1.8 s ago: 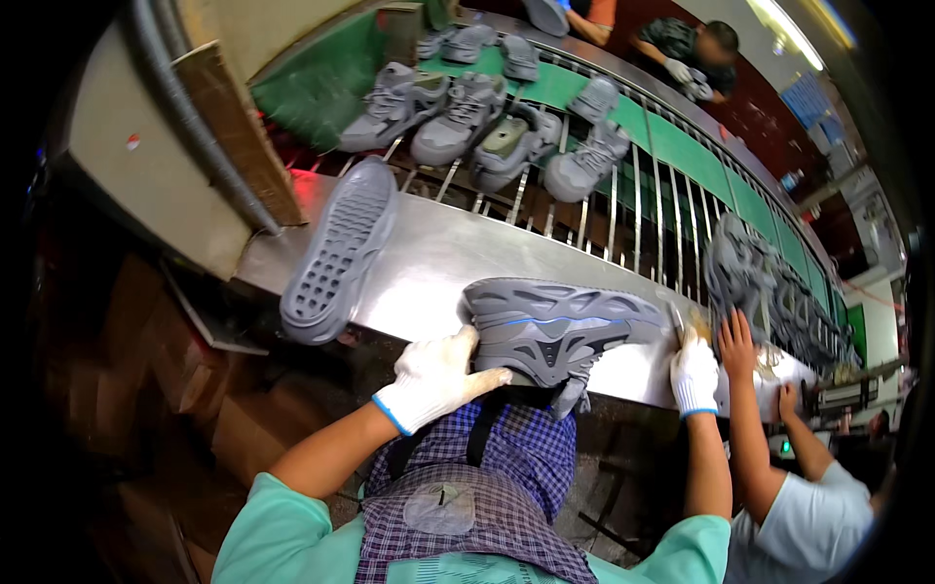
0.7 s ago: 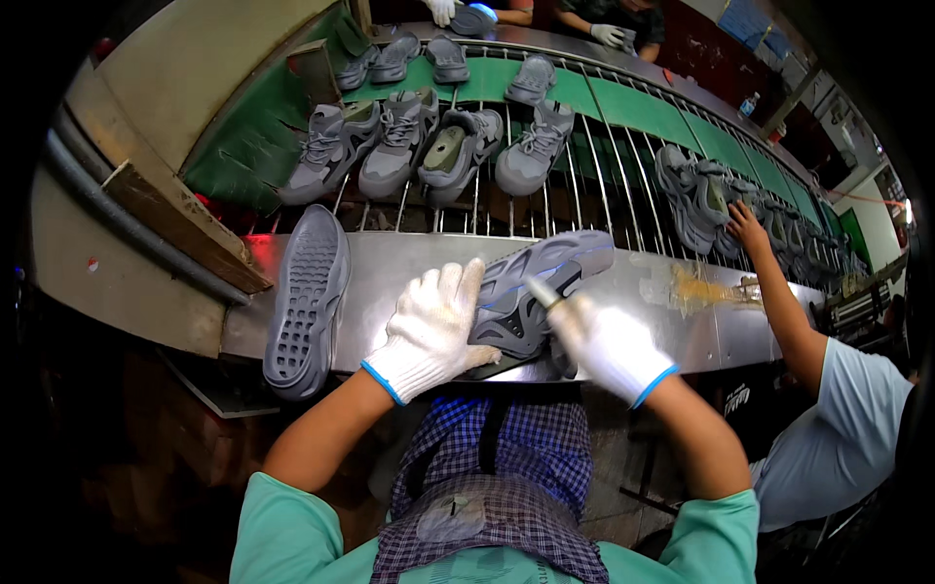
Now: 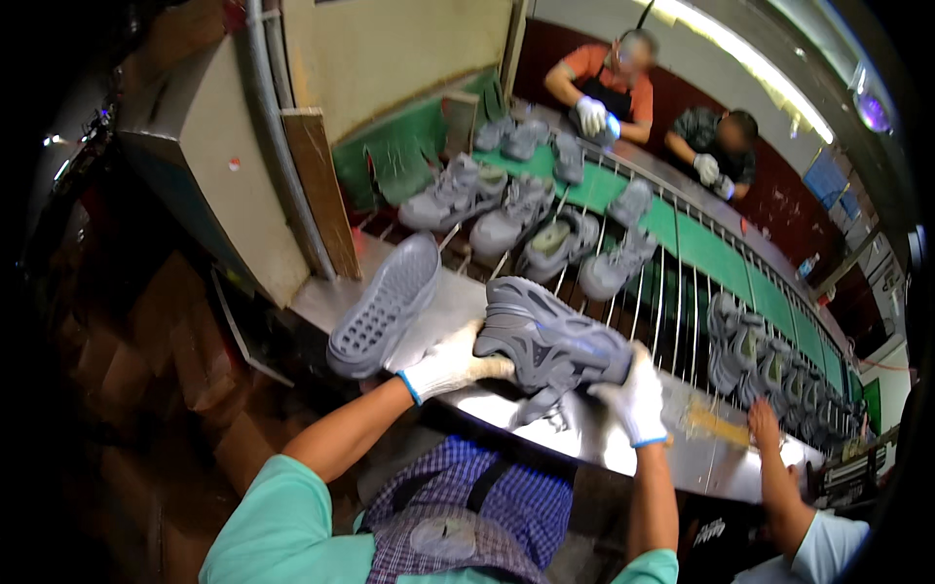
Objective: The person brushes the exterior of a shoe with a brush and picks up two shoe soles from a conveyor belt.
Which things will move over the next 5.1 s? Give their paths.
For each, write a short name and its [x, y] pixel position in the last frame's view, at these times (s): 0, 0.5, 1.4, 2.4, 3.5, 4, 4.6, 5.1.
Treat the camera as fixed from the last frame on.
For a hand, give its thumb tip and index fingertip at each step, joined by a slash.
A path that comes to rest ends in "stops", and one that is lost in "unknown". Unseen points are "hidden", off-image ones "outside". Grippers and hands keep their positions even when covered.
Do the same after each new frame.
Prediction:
grey sneaker with blue stripe: [552, 347] [676, 318] [579, 418] [536, 373] [562, 377] stops
wooden-handled knife: hidden hidden [665, 431] [595, 380] [617, 399] [567, 386] [591, 386] [596, 396]
left hand: [512, 371]/[485, 318] [659, 355]/[650, 284] [553, 398]/[599, 345] [522, 389]/[533, 330] [541, 386]/[573, 336] [539, 377]/[573, 328] [571, 394]/[591, 337] [567, 391]/[582, 351]
right hand: [594, 387]/[632, 345] [684, 328]/[720, 303] [628, 423]/[635, 415] [592, 395]/[604, 376] [617, 420]/[625, 392] [571, 417]/[572, 388] [592, 399]/[591, 382] [591, 413]/[602, 390]

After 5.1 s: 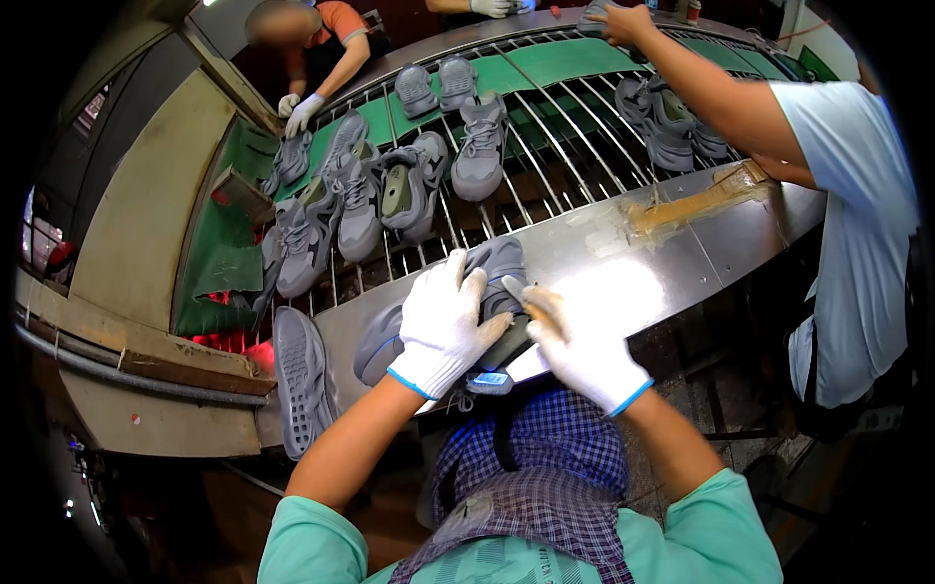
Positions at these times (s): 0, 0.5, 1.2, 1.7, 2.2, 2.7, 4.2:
grey sneaker with blue stripe: [475, 314] [483, 303] [494, 316] [485, 326] [477, 333] [448, 327] [472, 433]
wooden-handled knife: [529, 304] [535, 297] [527, 246] [487, 248] [543, 248] [577, 264] [575, 265]
left hand: [500, 320]/[479, 273] [501, 317]/[478, 251] [511, 331]/[496, 248] [505, 330]/[476, 260] [521, 280]/[501, 255] [388, 267]/[377, 247] [423, 310]/[439, 322]
right hand: [535, 325]/[532, 291] [534, 311]/[536, 277] [521, 276]/[516, 250] [488, 284]/[505, 248] [532, 266]/[525, 251] [580, 274]/[591, 242] [503, 482]/[516, 396]

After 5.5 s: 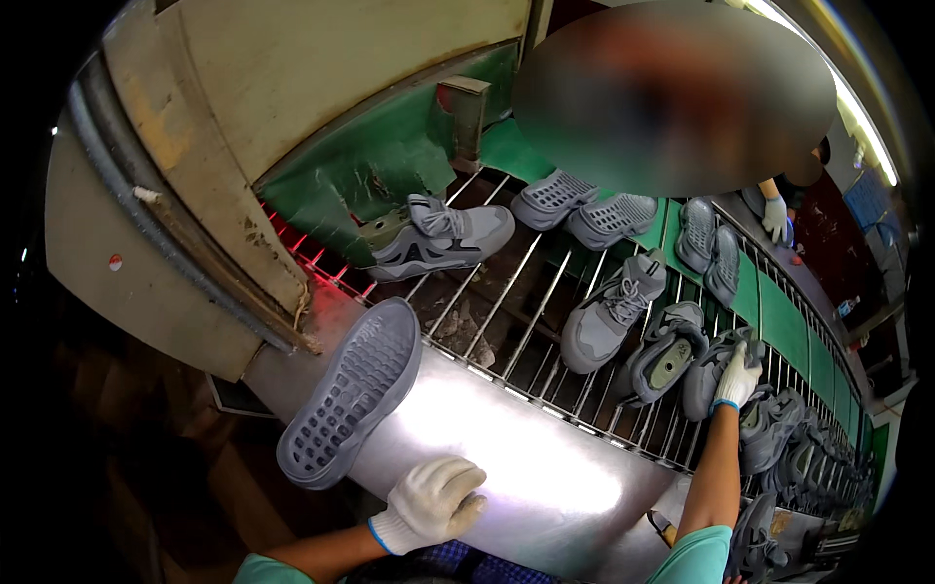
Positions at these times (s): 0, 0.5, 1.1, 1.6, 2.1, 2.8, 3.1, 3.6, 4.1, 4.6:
grey laced sneaker upper: [713, 374] [693, 431] outside outside outside outside outside outside outside outside
grey rubber shoe sole: [351, 393] [351, 393] [367, 369] [481, 555] outside outside outside [538, 576] stops
left hand: [482, 497]/[478, 476] [485, 481]/[483, 462] [414, 320]/[391, 263] [527, 498]/[536, 473] outside/[576, 571] outside outside outside/[559, 563] outside/[548, 573] outside/[540, 548]
right hand: [742, 342]/[752, 355] [764, 405]/[752, 388] outside [574, 579]/[540, 557] outside/[536, 564] outside/[514, 572] outside/[523, 571] outside/[602, 553] outside/[573, 579] outside/[566, 582]

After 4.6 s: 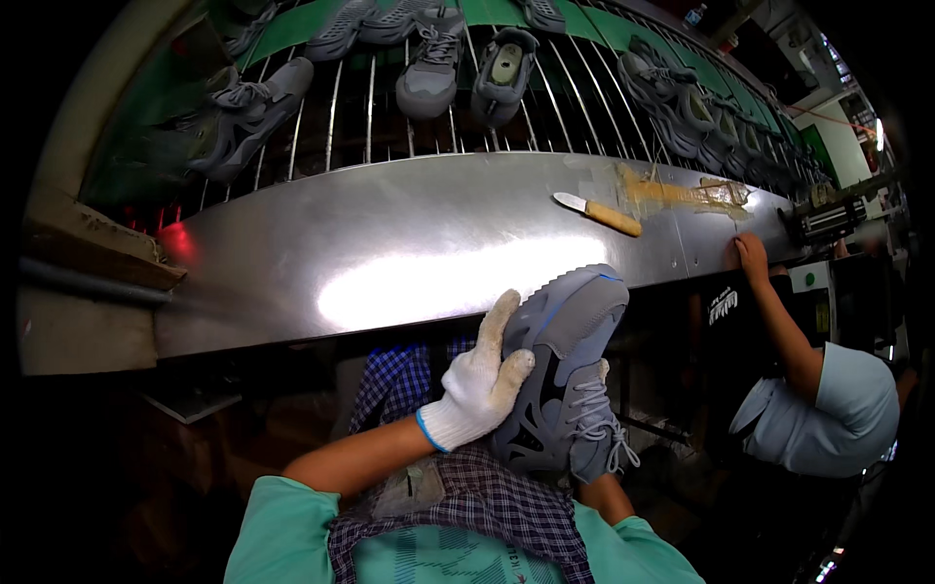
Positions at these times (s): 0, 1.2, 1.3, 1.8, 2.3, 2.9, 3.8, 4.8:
grey laced sneaker upper: [570, 380] [416, 415] [415, 410] [423, 408] [418, 405] [421, 405] [418, 426] [436, 412]
grey rubber shoe sole: [523, 333] [490, 368] [485, 364] [507, 396] [497, 369] [498, 378] [507, 402] [453, 344]
left hand: [526, 353]/[498, 297] [371, 251]/[397, 239] [368, 256]/[394, 243] [389, 243]/[405, 222] [414, 251]/[419, 260] [440, 246]/[421, 256] [348, 227]/[374, 196] [309, 348]/[353, 317]
right hand: [605, 357]/[567, 333] [508, 477]/[508, 395] [522, 477]/[522, 398] [457, 288]/[445, 252] [490, 392]/[491, 291] [481, 372]/[475, 300] [404, 242]/[380, 234] [682, 398]/[577, 294]

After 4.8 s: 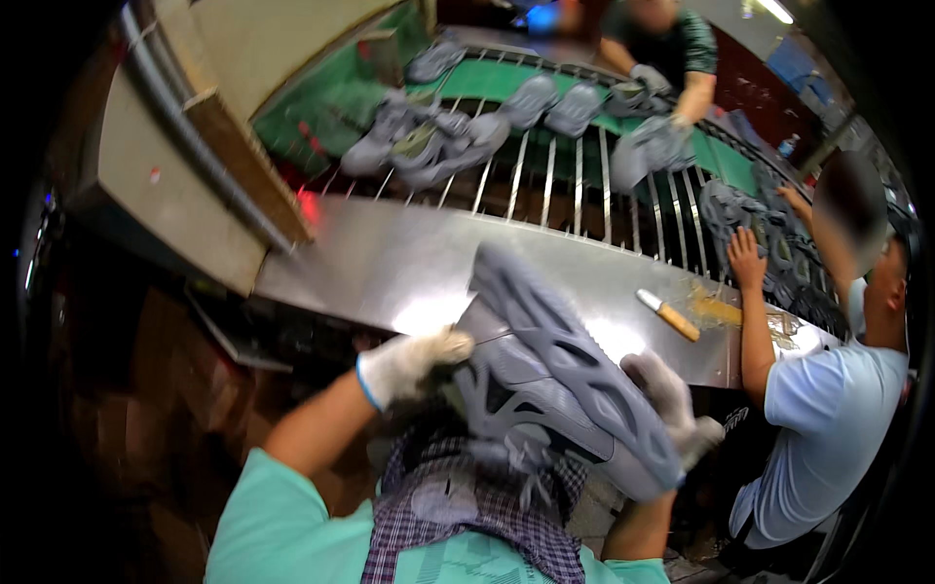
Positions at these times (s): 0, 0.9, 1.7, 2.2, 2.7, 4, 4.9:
grey laced sneaker upper: [548, 409] [469, 404] [542, 401] [536, 399] [577, 228] [503, 193] [600, 354]
grey rubber shoe sole: [577, 365] [545, 441] [561, 446] [560, 439] [632, 208] [551, 188] [635, 309]
left hand: [472, 336]/[497, 330] [436, 411]/[473, 348] [529, 476]/[510, 436] [487, 451]/[480, 381] [577, 253]/[554, 150] [513, 168]/[474, 117] [593, 426]/[638, 358]
right hand: [709, 431]/[658, 358] [588, 456]/[577, 446] [545, 478]/[566, 430] [530, 474]/[532, 422] [654, 188]/[637, 170] [538, 205]/[578, 163] [681, 368]/[703, 330]

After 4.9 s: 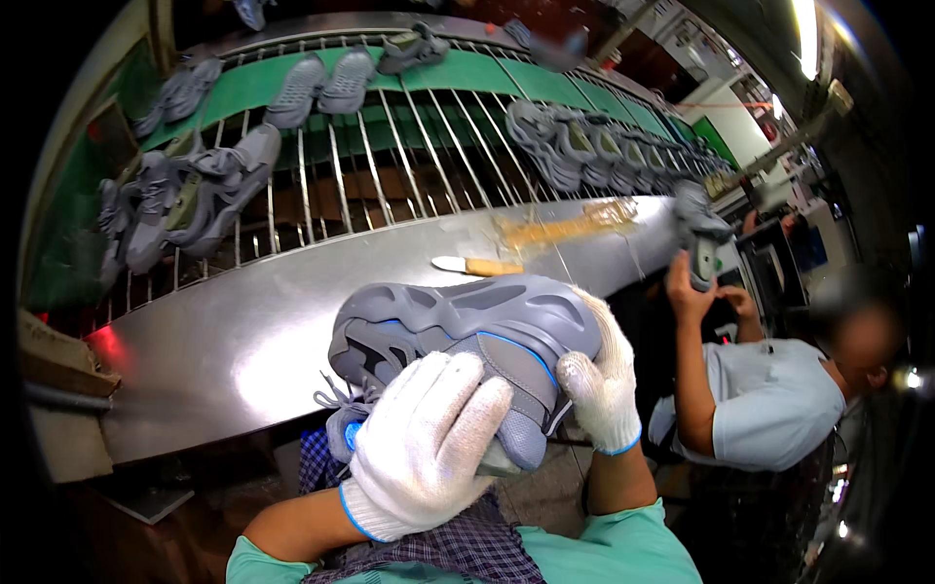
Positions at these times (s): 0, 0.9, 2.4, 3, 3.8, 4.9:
grey laced sneaker upper: [453, 383] [366, 388] [316, 373] [303, 372] [292, 386] [454, 170]
grey rubber shoe sole: [467, 314] [418, 350] [374, 359] [358, 357] [348, 382] [498, 167]
left hand: [487, 448]/[497, 385] [446, 469]/[461, 448] [399, 467]/[414, 437] [375, 473]/[391, 442] [347, 488]/[365, 470] [236, 362]/[219, 327]
right hand: [551, 359]/[556, 289] [462, 411]/[478, 360] [324, 328]/[334, 291] [298, 319]/[295, 269] [213, 315]/[209, 320] [518, 193]/[509, 184]

